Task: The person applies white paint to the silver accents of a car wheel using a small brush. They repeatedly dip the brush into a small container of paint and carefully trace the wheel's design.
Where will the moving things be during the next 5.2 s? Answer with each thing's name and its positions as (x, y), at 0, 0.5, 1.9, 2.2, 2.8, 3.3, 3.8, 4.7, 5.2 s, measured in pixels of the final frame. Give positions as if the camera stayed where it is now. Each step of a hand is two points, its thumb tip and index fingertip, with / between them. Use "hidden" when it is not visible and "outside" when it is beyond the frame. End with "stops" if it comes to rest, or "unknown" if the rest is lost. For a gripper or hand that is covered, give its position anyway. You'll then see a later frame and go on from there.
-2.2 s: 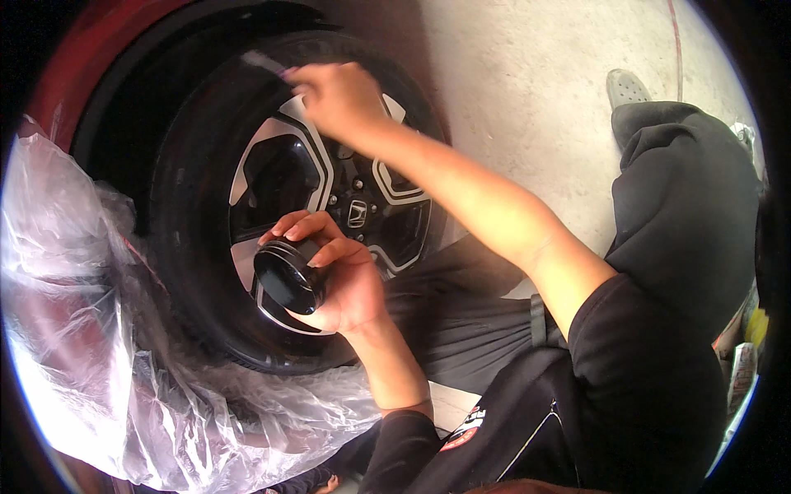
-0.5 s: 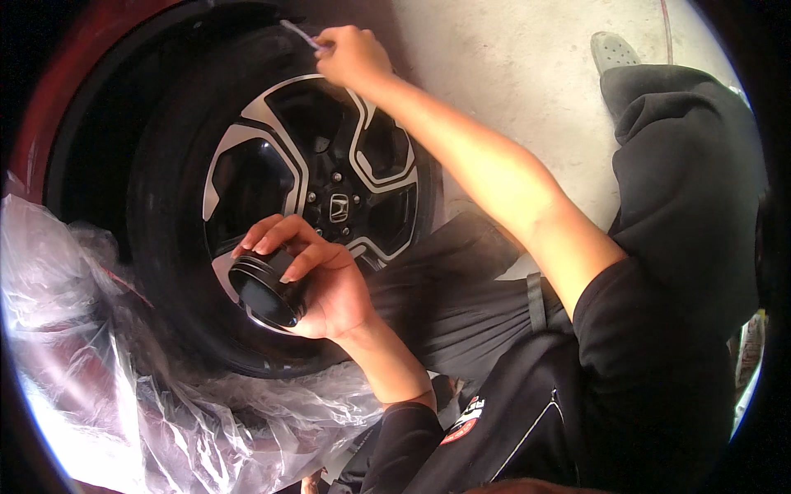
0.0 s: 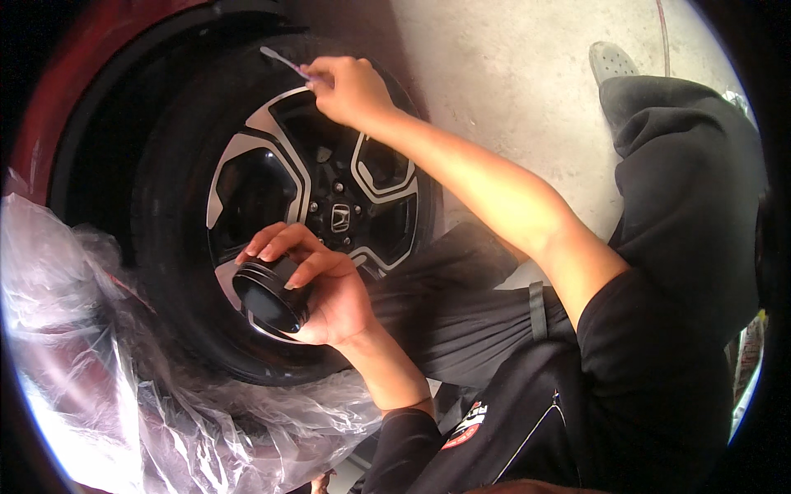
purple toothbrush: (300, 72) (313, 67) (338, 88) (337, 79) (309, 78) (325, 77) (316, 60) (298, 72) (272, 110)
small round black jar: (272, 291) (272, 302) (271, 293) (270, 297) (272, 311) stops
left hand: (249, 295)/(238, 262) (251, 294)/(240, 271) (247, 306)/(238, 266) (244, 313)/(236, 274) (246, 305)/(238, 278) (253, 296)/(246, 281) (250, 296)/(244, 279) stops
right hand: (314, 77)/(309, 65) (321, 82)/(318, 71) (342, 89)/(338, 79) (347, 84)/(339, 77) (337, 74)/(325, 71) (341, 77)/(330, 73) (328, 72)/(324, 67) (310, 85)/(303, 79) (293, 113)/(286, 103)

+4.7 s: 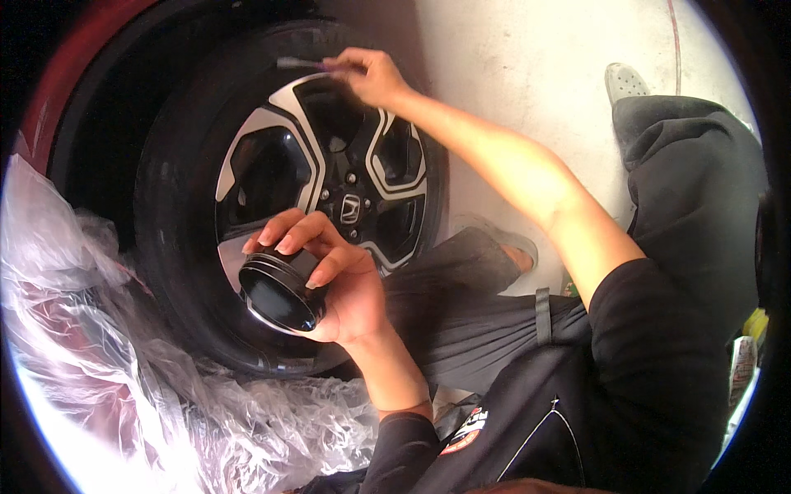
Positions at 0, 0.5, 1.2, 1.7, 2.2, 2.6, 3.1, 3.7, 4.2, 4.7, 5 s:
purple toothbrush: (321, 65) (293, 99) (321, 88) (310, 98) (319, 59) (317, 59) (328, 42) (345, 80) (341, 63) (345, 50) (347, 79)
left hand: (259, 276)/(251, 257) (259, 283)/(247, 259) (252, 292)/(244, 261) (249, 290)/(240, 260) (256, 287)/(244, 256) (252, 286)/(244, 251) (261, 279)/(250, 251) (258, 279)/(251, 241) (255, 288)/(246, 248) (257, 287)/(248, 248) (253, 280)/(248, 246)
right hand: (333, 80)/(326, 72) (313, 105)/(307, 94) (320, 108)/(324, 98) (316, 109)/(316, 99) (327, 79)/(326, 71) (320, 78)/(321, 68) (332, 59)/(333, 50) (347, 87)/(347, 80) (344, 77)/(344, 69) (346, 65)/(349, 58) (347, 91)/(348, 83)

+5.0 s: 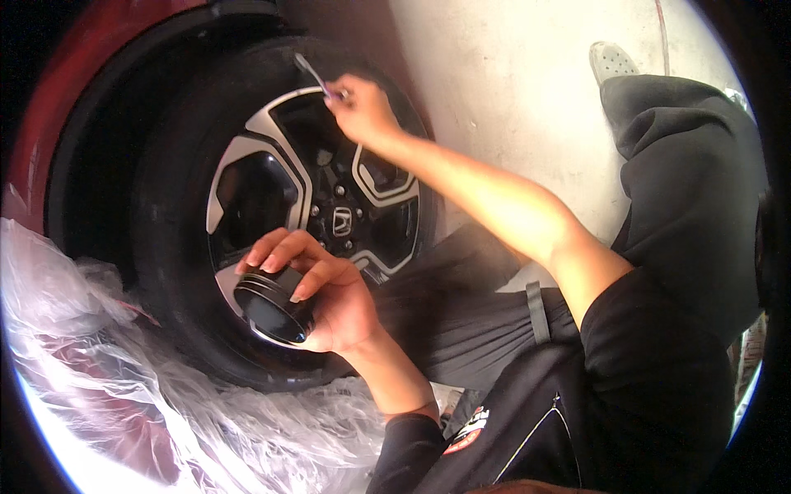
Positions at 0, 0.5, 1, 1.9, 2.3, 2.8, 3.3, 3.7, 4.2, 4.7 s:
purple toothbrush: (325, 88) (330, 55) (312, 52) (330, 48) (330, 51) (328, 80) (327, 85) (326, 93) (333, 71) (352, 91)
small round black jar: (274, 304) (274, 306) (278, 300) (270, 306) (269, 310) (269, 306) (270, 312) (266, 313) (277, 321) (276, 303)
left hand: (249, 303)/(241, 273) (248, 303)/(236, 269) (257, 289)/(246, 264) (246, 307)/(235, 273) (242, 313)/(231, 280) (244, 305)/(235, 274) (246, 316)/(235, 281) (245, 310)/(235, 282) (256, 317)/(241, 292) (251, 297)/(244, 280)
right hand: (326, 99)/(327, 92) (333, 69)/(331, 63) (324, 67)/(320, 55) (335, 62)/(334, 53) (333, 64)/(335, 55) (333, 87)/(334, 77) (331, 100)/(332, 91) (332, 111)/(333, 102) (339, 88)/(337, 81) (350, 98)/(348, 91)

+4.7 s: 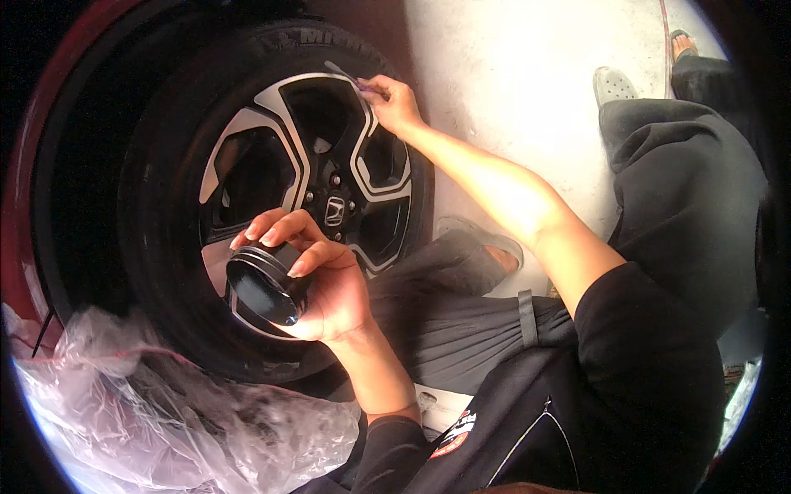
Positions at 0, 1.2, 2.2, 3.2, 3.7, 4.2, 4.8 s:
purple toothbrush: (357, 84) (343, 96) (351, 90) (336, 86) (328, 66) (321, 90) (296, 79)
small round black jar: (268, 282) (262, 270) (258, 265) (266, 256) (259, 262) (262, 264) (251, 280)
left hand: (240, 273)/(235, 252) (237, 256)/(235, 231) (229, 264)/(224, 227) (239, 252)/(235, 221) (233, 262)/(229, 227) (233, 262)/(230, 229) (233, 262)/(220, 247)
right hand: (355, 90)/(353, 83) (350, 103)/(348, 95) (351, 97)/(349, 89) (341, 92)/(338, 85) (330, 83)/(328, 74) (327, 95)/(323, 87) (305, 87)/(298, 82)

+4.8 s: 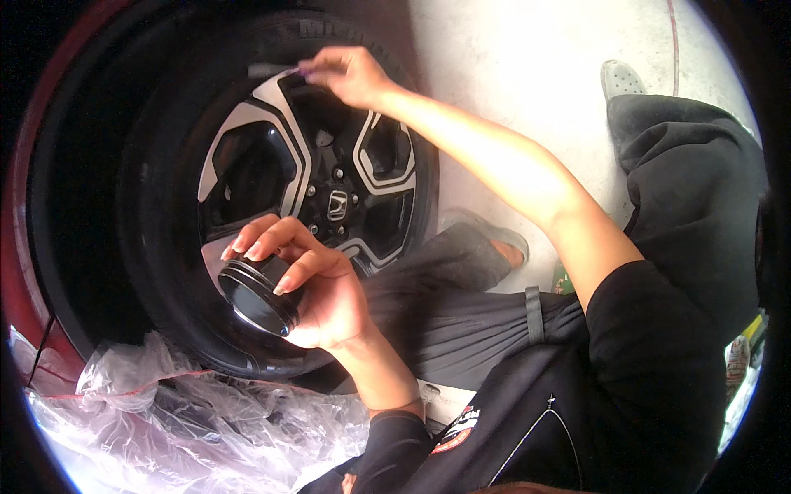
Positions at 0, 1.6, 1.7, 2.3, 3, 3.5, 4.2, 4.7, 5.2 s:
purple toothbrush: (297, 69) (246, 125) (244, 116) (235, 140) (273, 97) (281, 77) (210, 222) (221, 190) (213, 196)
small round black jar: (261, 293) (270, 287) (272, 287) (284, 276) (318, 254) (325, 262) (337, 279) (363, 282) (368, 269)
left hand: (240, 275)/(226, 261) (238, 286)/(234, 248) (239, 285)/(237, 248) (253, 294)/(247, 235) (269, 263)/(273, 215) (267, 274)/(282, 225) (269, 279)/(287, 233) (284, 274)/(313, 222) (292, 267)/(326, 211)
right hand: (307, 77)/(298, 72) (265, 110)/(256, 105) (265, 112)/(255, 107) (264, 129)/(242, 133) (276, 117)/(271, 107) (283, 97)/(285, 84) (230, 229)/(219, 214) (239, 202)/(235, 186) (228, 209)/(224, 190)

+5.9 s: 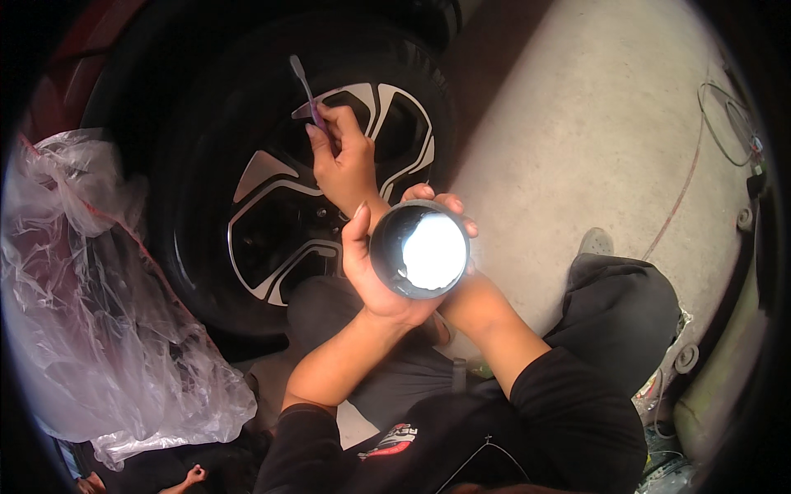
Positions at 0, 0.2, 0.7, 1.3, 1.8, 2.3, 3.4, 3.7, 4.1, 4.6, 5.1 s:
purple toothbrush: (314, 109) (321, 142) (309, 112) (308, 124) (312, 131) (358, 87) (271, 178) (303, 113) (372, 73) (269, 138) (362, 88)
small round black jar: (419, 249) (419, 248) (416, 251) (426, 252) (434, 242) (442, 253) (464, 242) (461, 250) (462, 248) (445, 247) (439, 254)
left hand: (352, 206)/(423, 194) (357, 210)/(424, 198) (358, 208)/(421, 196) (371, 210)/(432, 200) (378, 204)/(439, 195) (386, 209)/(450, 200) (410, 199)/(474, 194) (406, 202)/(472, 199) (393, 204)/(471, 200) (368, 205)/(450, 195) (370, 211)/(441, 200)
right hand: (312, 129)/(318, 115) (317, 154)/(324, 140) (313, 135)/(317, 123) (309, 147)/(313, 136) (313, 148)/(316, 138) (350, 96)/(356, 90) (277, 189)/(273, 176) (299, 136)/(299, 124) (354, 90)/(357, 92) (274, 157)/(272, 148) (357, 104)/(360, 92)

